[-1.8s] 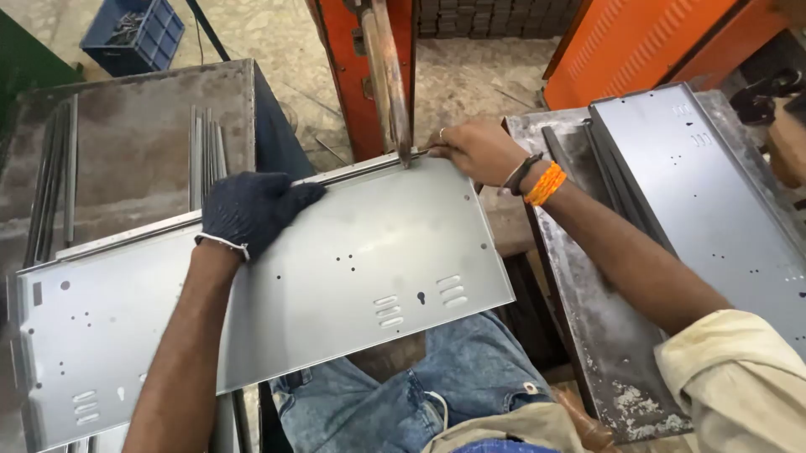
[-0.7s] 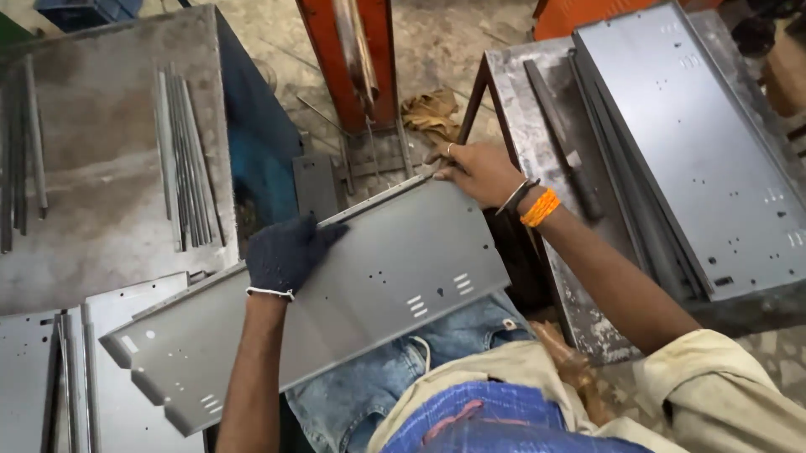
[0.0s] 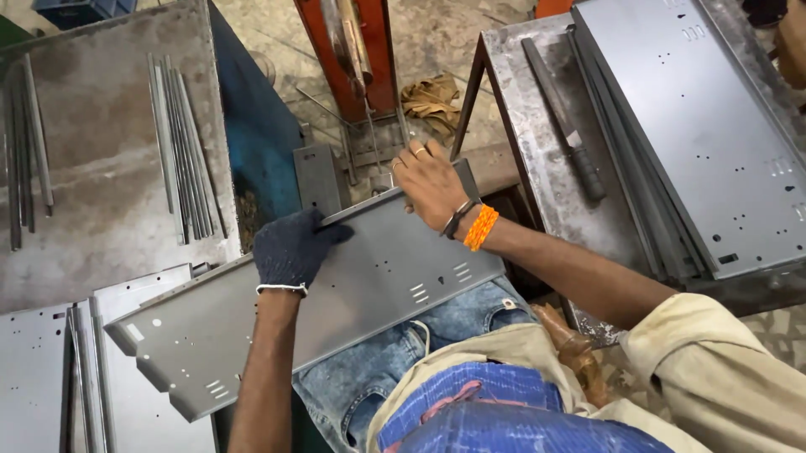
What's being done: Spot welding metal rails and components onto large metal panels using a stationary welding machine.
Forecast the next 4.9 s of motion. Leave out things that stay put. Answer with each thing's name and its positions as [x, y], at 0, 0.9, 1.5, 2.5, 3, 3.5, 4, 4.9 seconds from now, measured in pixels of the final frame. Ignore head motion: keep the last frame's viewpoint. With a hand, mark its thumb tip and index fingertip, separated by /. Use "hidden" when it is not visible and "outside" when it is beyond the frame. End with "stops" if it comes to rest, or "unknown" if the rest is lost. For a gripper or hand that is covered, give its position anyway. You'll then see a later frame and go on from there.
grey vented metal panel: [315, 292] [318, 296] [248, 324] [169, 390] [192, 283] [192, 283] hidden hidden
long flat metal guide bar: [302, 235] [438, 193] [439, 211] [320, 263] [354, 214] [436, 216] [662, 191] [674, 187]
left hand: [351, 233]/[321, 230] [325, 250]/[314, 231] [251, 248]/[246, 254] [210, 282]/[231, 279] [271, 195]/[302, 191] [379, 177]/[398, 176] [482, 197]/[491, 201] [517, 207]/[524, 211]
right hand: [408, 208]/[401, 176] [458, 192]/[460, 184] [484, 221]/[499, 212] [375, 261]/[385, 254] [415, 224]/[422, 221] [452, 232]/[462, 229] [638, 195]/[669, 191] [649, 195]/[672, 192]

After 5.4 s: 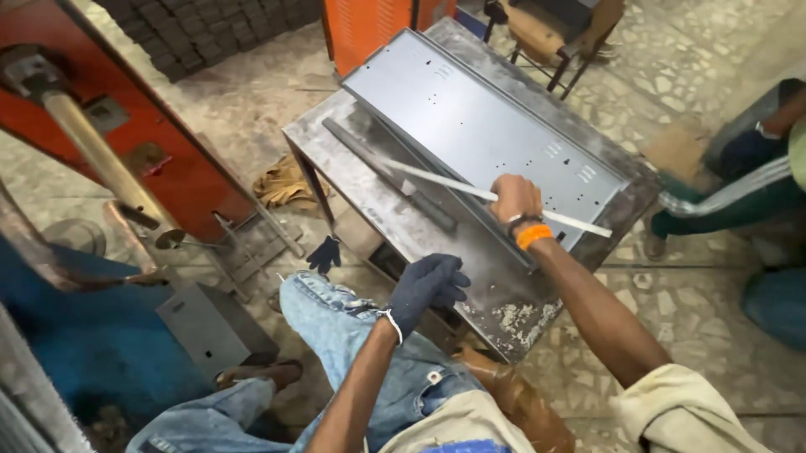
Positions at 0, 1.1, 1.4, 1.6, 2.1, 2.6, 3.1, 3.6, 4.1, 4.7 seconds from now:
long flat metal guide bar: [491, 196] [498, 104] [503, 92] [506, 93] [537, 12] [395, 29] [229, 155] [303, 107] [268, 129] [79, 205]
grey vented metal panel: [485, 132] [489, 134] [492, 133] [493, 134] [509, 104] [359, 189] [169, 317] [125, 271] [156, 280] [172, 277]
left hand: [449, 262]/[459, 263] [432, 257]/[441, 262] [428, 258]/[437, 264] [429, 256]/[439, 262] [432, 213]/[448, 215] [306, 244]/[267, 215] [83, 395]/[55, 357] outside outside outside
right hand: [489, 204]/[494, 195] [507, 102]/[505, 95] [509, 93]/[507, 81] [510, 88]/[508, 87] [545, 22]/[551, 14] [394, 87]/[392, 104] [235, 186]/[236, 190] [328, 117]/[333, 109] [285, 137]/[273, 122] [138, 175]/[150, 144]

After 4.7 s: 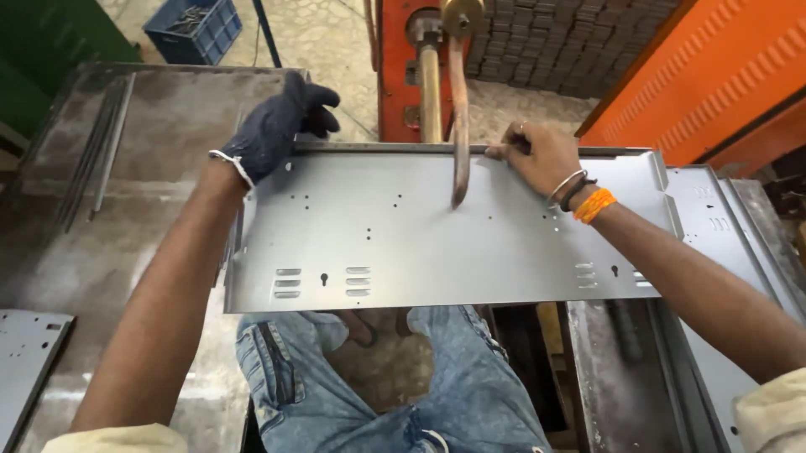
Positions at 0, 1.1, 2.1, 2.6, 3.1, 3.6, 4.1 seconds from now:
long flat metal guide bar: [453, 148] [492, 154] [427, 154] stops
grey vented metal panel: [447, 229] [463, 227] [416, 241] [434, 242] [427, 231] stops
thin metal rail: hidden [221, 196] [183, 235] [385, 189] [413, 158] stops
left hand: [301, 77]/[335, 102] [246, 265]/[238, 268] [58, 313]/[61, 302] [301, 204]/[282, 189] [250, 166]/[254, 161] [250, 157]/[255, 132] [265, 156]/[268, 136]
right hand: [490, 153]/[510, 138] [528, 175]/[539, 170] [466, 153]/[473, 143] [471, 154]/[472, 147] [470, 155]/[473, 145] [477, 153]/[478, 146] [476, 152]/[476, 144]

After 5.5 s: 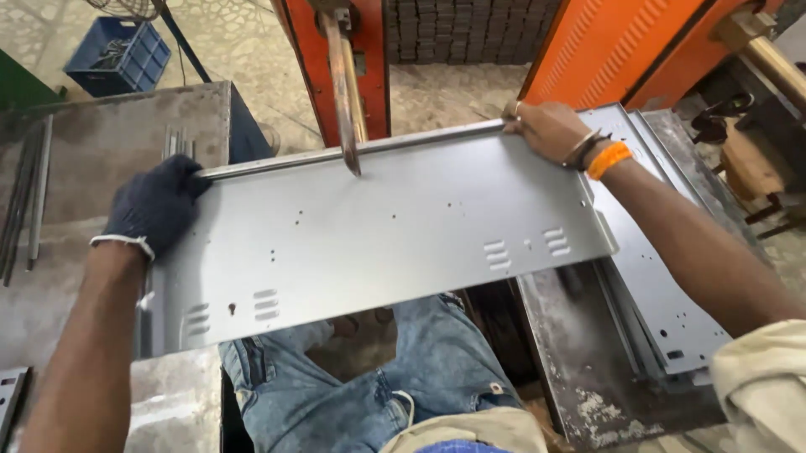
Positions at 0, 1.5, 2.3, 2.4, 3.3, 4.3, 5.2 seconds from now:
long flat metal guide bar: [365, 147] [377, 156] [371, 151] [370, 152] [448, 137] [458, 140] [449, 135]
grey vented metal panel: [378, 233] [374, 244] [366, 242] [366, 242] [446, 222] [457, 227] [455, 222]
thin metal rail: [365, 154] [374, 162] [368, 158] [367, 158] [448, 143] [453, 148] [448, 142]
left hand: [204, 179]/[195, 173] [210, 196]/[206, 186] [204, 186]/[201, 176] [203, 183]/[195, 173] [302, 158]/[296, 157] [308, 167]/[303, 158] [289, 143]/[297, 140]
right hand: [510, 121]/[514, 119] [462, 146]/[474, 140] [426, 151]/[448, 144] [425, 150]/[446, 143] [500, 139]/[526, 135] [508, 146]/[531, 133] [503, 140]/[531, 128]

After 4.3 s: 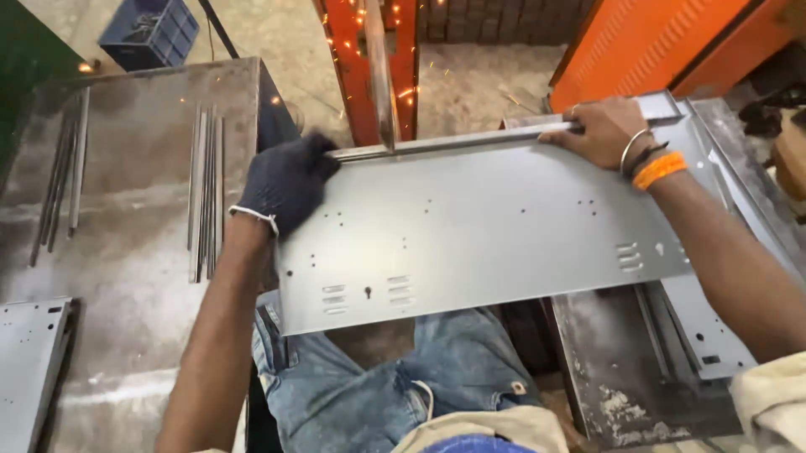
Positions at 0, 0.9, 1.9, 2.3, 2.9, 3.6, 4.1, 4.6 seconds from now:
long flat metal guide bar: [491, 136] [482, 130] [304, 176] [299, 175] [240, 198] [293, 264] [316, 267] [329, 270]
grey vented metal panel: [485, 226] [470, 225] [305, 284] [306, 274] [231, 304] [298, 372] [305, 365] [303, 373]
thin metal rail: [485, 143] [480, 138] [322, 180] [324, 177] [253, 200] [312, 258] [335, 263] hidden
left hand: [336, 159]/[331, 150] [318, 134]/[326, 131] [351, 181]/[320, 188] [364, 177]/[316, 185] [287, 201]/[241, 218] [345, 265]/[303, 272] [357, 287]/[326, 272] [354, 287]/[322, 273]
right hand: [544, 143]/[570, 129] [538, 136]/[569, 124] [434, 160]/[445, 156] [437, 156]/[447, 154] [437, 155]/[430, 152] [431, 241]/[427, 205] [417, 262]/[416, 231] [378, 261]/[382, 234]

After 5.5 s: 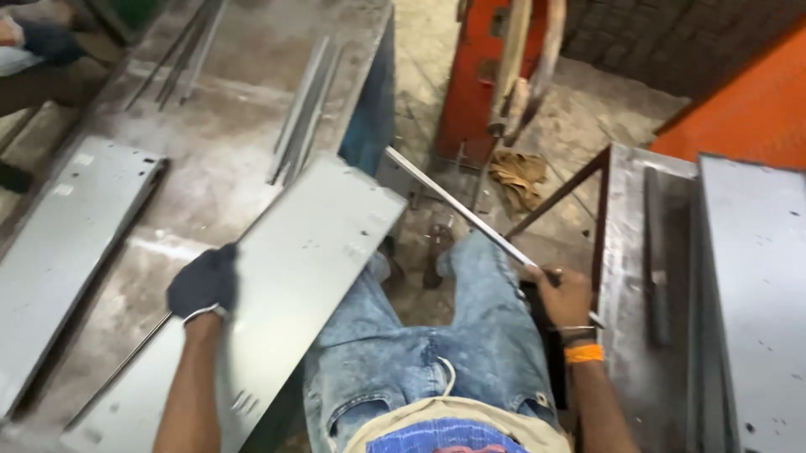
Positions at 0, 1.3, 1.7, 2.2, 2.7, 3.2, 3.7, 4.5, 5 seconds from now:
long flat metal guide bar: [491, 234] [743, 364] [733, 309] [784, 298] [681, 136] [688, 184] [589, 104] [571, 72] [572, 81]
grey vented metal panel: [258, 327] hidden hidden [347, 260] stops
grey vented metal panel: [762, 302] [797, 306] [753, 291] [695, 266] [556, 170] [502, 151] [515, 149] [512, 151] [518, 159]
left hand: [229, 247]/[224, 262] [634, 293]/[631, 297] [701, 323]/[693, 325] [640, 288]/[645, 268] [497, 245]/[495, 208] [390, 153]/[371, 133] [433, 122]/[431, 32] [411, 54]/[409, 55] [423, 52]/[419, 46]
right hand: [534, 269]/[540, 269] [715, 342]/[759, 337] [703, 317]/[721, 321] [770, 293]/[773, 296] [616, 197]/[632, 169] [695, 185]/[691, 187] [588, 109]/[599, 107] [606, 84]/[626, 83] [647, 96]/[653, 109]

